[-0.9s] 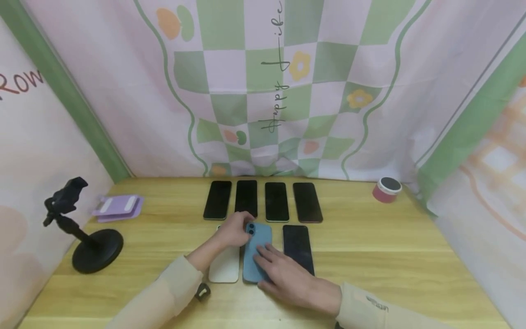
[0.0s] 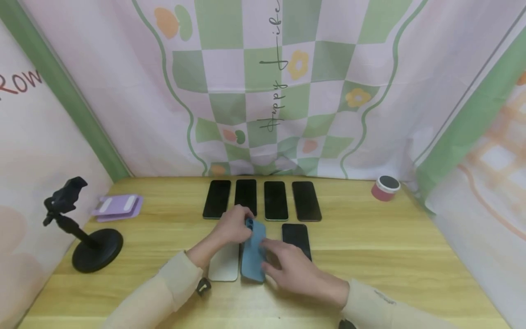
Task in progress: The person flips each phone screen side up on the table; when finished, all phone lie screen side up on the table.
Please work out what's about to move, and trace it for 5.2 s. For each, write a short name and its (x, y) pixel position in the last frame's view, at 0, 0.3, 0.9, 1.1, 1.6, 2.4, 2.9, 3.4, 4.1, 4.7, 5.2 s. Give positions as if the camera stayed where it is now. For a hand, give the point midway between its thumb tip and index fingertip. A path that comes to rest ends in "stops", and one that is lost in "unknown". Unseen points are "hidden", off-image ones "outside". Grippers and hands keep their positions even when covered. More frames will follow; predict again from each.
light blue phone: (254, 251) (252, 251) (264, 251) (266, 251) (267, 248) (260, 249) stops
left hand: (260, 226) (261, 227) (287, 223) (291, 224) (286, 224) (269, 246) (268, 246) (269, 246) (259, 240) (238, 239) (236, 236)
right hand: (271, 253) (277, 246) (282, 249) (285, 250) (288, 252) (282, 246) (278, 248) (275, 249) (269, 251) (237, 267) (237, 272)

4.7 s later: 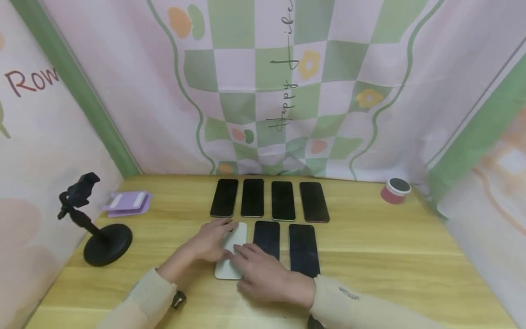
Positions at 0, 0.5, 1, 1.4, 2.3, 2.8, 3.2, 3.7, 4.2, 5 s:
white phone: (231, 250) (231, 251) (230, 251) (230, 251) (228, 250) (228, 249) (238, 248) (242, 249) (243, 248) hidden
left hand: (245, 238) (243, 235) (242, 221) (237, 225) (238, 227) (243, 221) (257, 220) (269, 222) (262, 228) unknown
right hand: (244, 266) (244, 271) (243, 270) (242, 270) (239, 265) (244, 254) (252, 251) (256, 251) (262, 251) unknown

